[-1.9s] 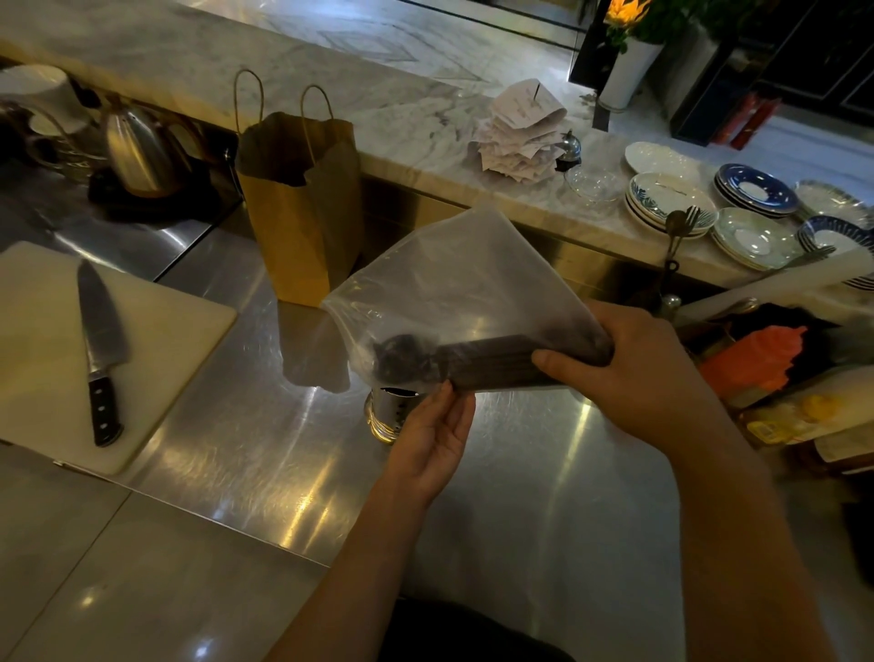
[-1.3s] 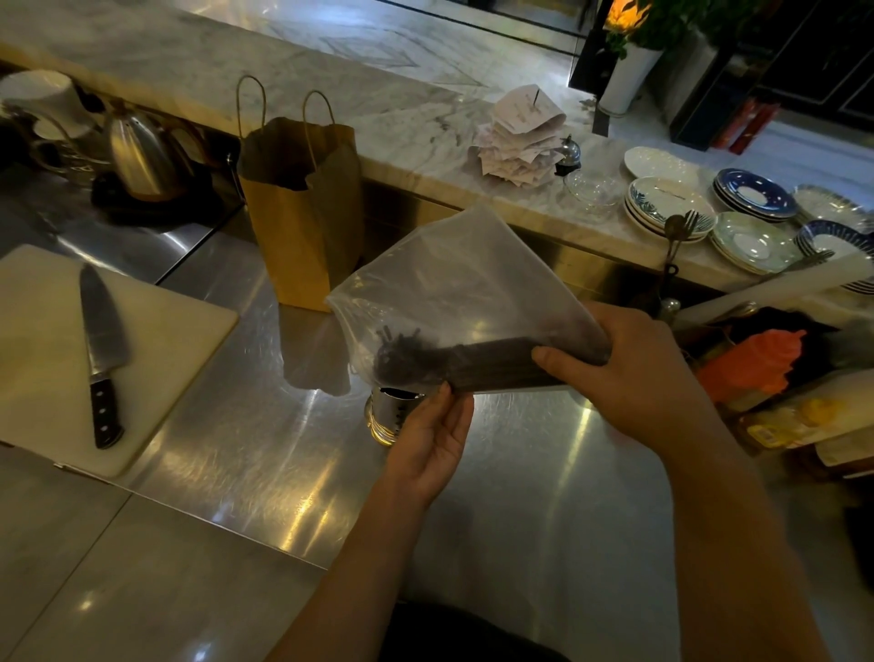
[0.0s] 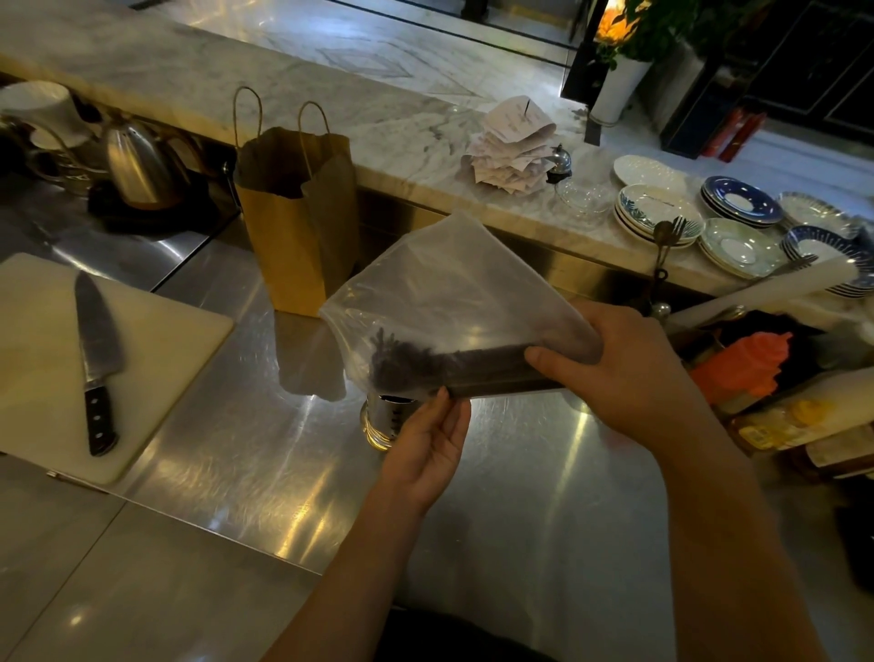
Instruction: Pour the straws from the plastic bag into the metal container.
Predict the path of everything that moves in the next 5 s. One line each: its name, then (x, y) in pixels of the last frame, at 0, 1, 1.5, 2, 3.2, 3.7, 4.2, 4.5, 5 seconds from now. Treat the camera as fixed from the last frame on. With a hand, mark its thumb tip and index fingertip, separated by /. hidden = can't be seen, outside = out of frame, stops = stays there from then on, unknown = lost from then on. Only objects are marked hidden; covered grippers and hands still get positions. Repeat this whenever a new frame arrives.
clear plastic bag: (455, 310) (423, 299) (406, 291) (395, 291) (389, 286) (388, 280) stops
large bundle of black straws: (464, 369) (434, 360) (415, 359) (402, 362) (397, 360) (393, 359) (389, 363) (394, 360) (396, 359)
left hand: (452, 393)/(463, 378) (439, 385)/(449, 371) (435, 380)/(447, 366) (418, 384)/(440, 376) (357, 303)/(331, 284) (345, 292)/(321, 277) (335, 300)/(313, 284) (338, 299)/(318, 285) (340, 296)/(323, 291)
right hand: (529, 346)/(531, 323) (496, 329)/(502, 300) (470, 306)/(477, 291) (450, 293)/(462, 282) (453, 286)/(465, 240) (438, 352)/(434, 324) (434, 344)/(426, 330) (442, 337)/(433, 323) (448, 332)/(442, 321)

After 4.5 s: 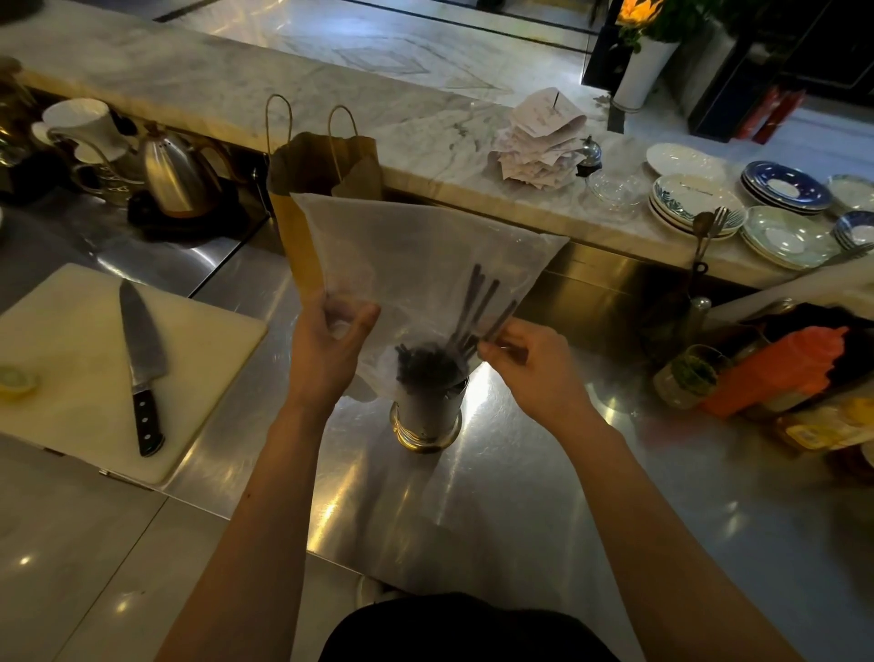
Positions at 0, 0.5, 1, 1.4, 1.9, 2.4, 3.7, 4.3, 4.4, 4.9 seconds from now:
clear plastic bag: (417, 284) (418, 283) (423, 284) (423, 284) (423, 252) (416, 310) (441, 225) (500, 183) (524, 178) (626, 216)
left hand: (374, 303)/(354, 290) (376, 300)/(360, 296) (379, 300)/(362, 294) (382, 307)/(368, 301) (374, 291)/(361, 288) (369, 322)/(359, 326) (382, 302)/(374, 296) (428, 260)/(424, 263) (446, 252)/(441, 255) (568, 271)/(544, 248)
right hand: (479, 340)/(469, 325) (486, 334)/(479, 323) (476, 318)/(481, 309) (488, 305)/(485, 317) (490, 291)/(485, 305) (466, 324)/(473, 342) (526, 244)/(508, 259) (575, 255)/(574, 224) (589, 260)/(593, 223) (715, 276)/(694, 274)

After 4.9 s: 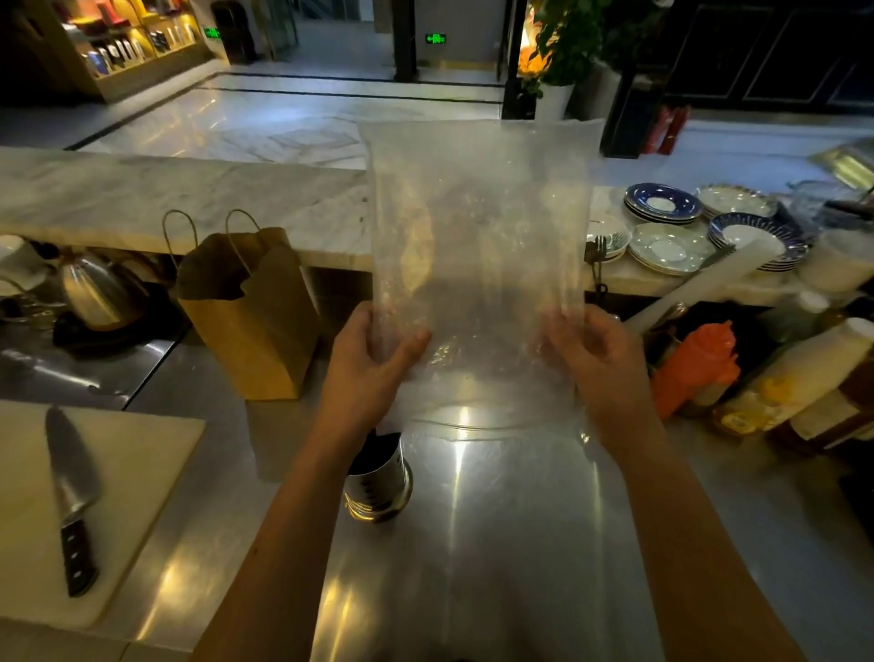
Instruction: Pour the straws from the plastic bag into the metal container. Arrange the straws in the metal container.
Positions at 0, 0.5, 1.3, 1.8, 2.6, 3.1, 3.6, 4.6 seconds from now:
clear plastic bag: (478, 273) (523, 370) (506, 481) (509, 481) (476, 467) stops
large bundle of black straws: (376, 450) (376, 450) (376, 450) (376, 450) (376, 450) (337, 434) (348, 428) (330, 449)
left hand: (429, 335)/(412, 315) (486, 436)/(468, 402) (453, 539)/(450, 528) (454, 544)/(444, 523) (336, 455)/(302, 419) (361, 475)/(324, 398) (377, 469)/(362, 399) (331, 444)/(329, 424)
right hand: (559, 314)/(546, 313) (571, 406)/(570, 383) (563, 520)/(567, 510) (571, 526)/(565, 511) (375, 414)/(394, 363) (349, 423)/(365, 384) (373, 409)/(370, 399) (380, 434)/(379, 425)

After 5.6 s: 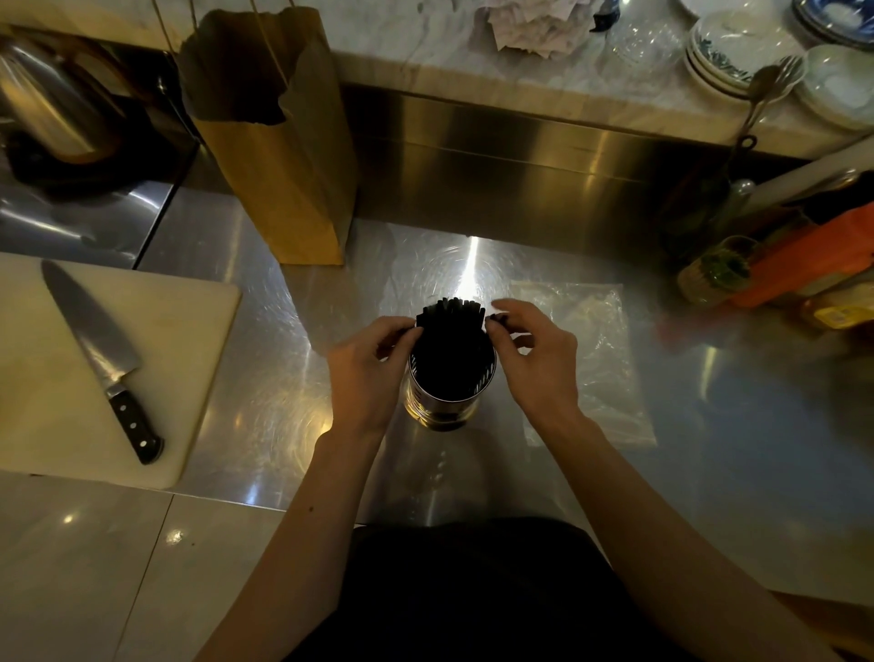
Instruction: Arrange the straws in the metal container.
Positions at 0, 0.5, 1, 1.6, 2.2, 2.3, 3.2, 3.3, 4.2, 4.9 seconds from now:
large bundle of black straws: (452, 348) (464, 350) (464, 350) (464, 350) (464, 350) (464, 350) (463, 350) (460, 350) (456, 353) (473, 373)
small bunch of black straws: hidden (510, 322) (525, 265) (424, 286) (426, 288) (414, 289) hidden hidden hidden hidden
left hand: (415, 331)/(416, 318) (410, 316)/(410, 306) (355, 255)/(350, 242) (359, 268)/(358, 256) (405, 263)/(414, 247) (399, 255)/(416, 238) (440, 319)/(434, 286) (437, 319)/(429, 284) (426, 310)/(426, 292) (380, 274)/(373, 256)
right hand: (493, 324)/(490, 306) (520, 294)/(529, 284) (591, 286)/(597, 277) (521, 298)/(521, 292) (515, 307)/(516, 302) (509, 308)/(507, 305) (498, 314)/(496, 291) (485, 316)/(483, 296) (491, 309)/(481, 298) (631, 232)/(631, 213)

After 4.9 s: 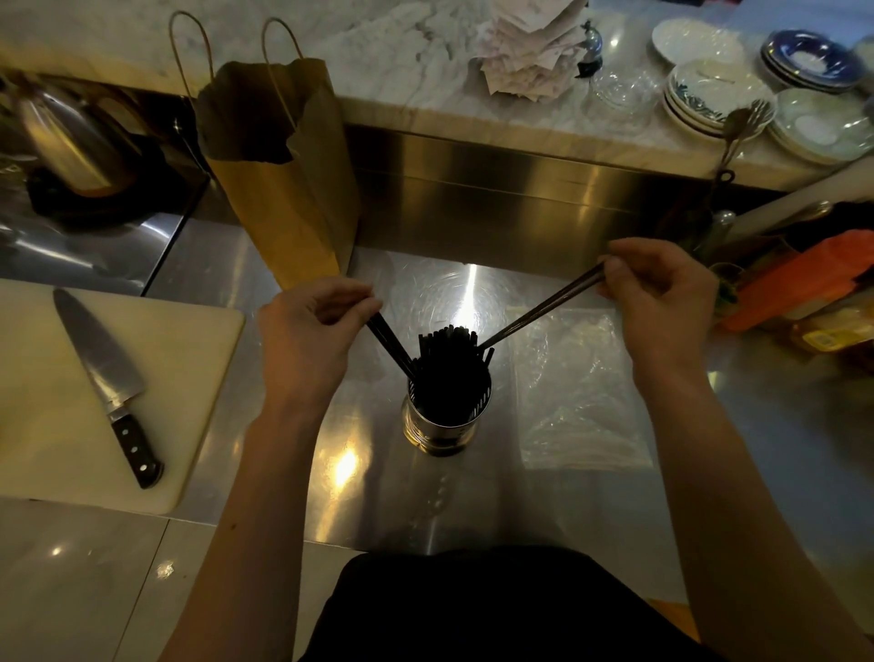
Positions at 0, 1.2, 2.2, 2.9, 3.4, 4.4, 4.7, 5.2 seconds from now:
small bunch of black straws: (544, 307) (478, 269) (465, 275) (350, 275) (381, 291) hidden hidden hidden
left hand: (377, 301)/(371, 283) (422, 341)/(428, 332) (489, 318)/(451, 266) (368, 228)/(379, 259) (394, 261)/(423, 269) (440, 353)/(440, 315) (447, 354)/(449, 323) (423, 382)/(416, 348)
right hand: (614, 261)/(613, 243) (466, 306)/(462, 290) (484, 300)/(463, 294) (439, 336)/(430, 335) (520, 320)/(504, 324) (465, 353)/(463, 312) (461, 358)/(456, 314) (479, 358)/(468, 340)

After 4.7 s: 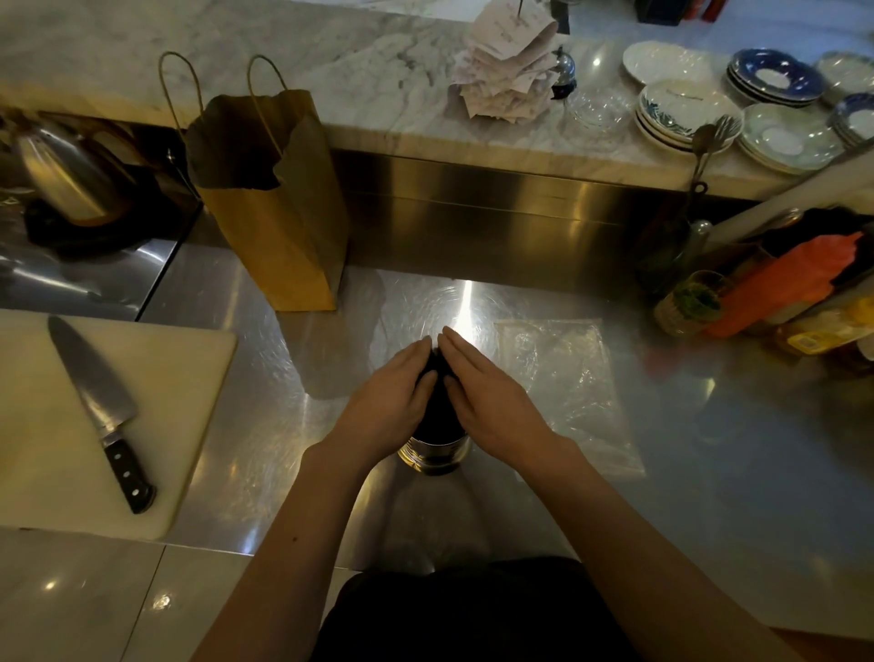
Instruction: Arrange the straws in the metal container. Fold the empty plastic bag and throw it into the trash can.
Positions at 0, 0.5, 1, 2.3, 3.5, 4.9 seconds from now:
clear plastic bag: (567, 397) (567, 397) (567, 397) (583, 412) (562, 382) (463, 384)
left hand: (433, 368)/(435, 338) (411, 396)/(403, 363) (413, 385)/(400, 350) (529, 401)/(522, 402) (442, 400)/(465, 375) (414, 431)/(382, 372)
right hand: (447, 371)/(441, 329) (465, 371)/(454, 354) (469, 371)/(462, 355) (615, 399)/(612, 397) (623, 361)/(609, 346) (536, 378)/(525, 347)

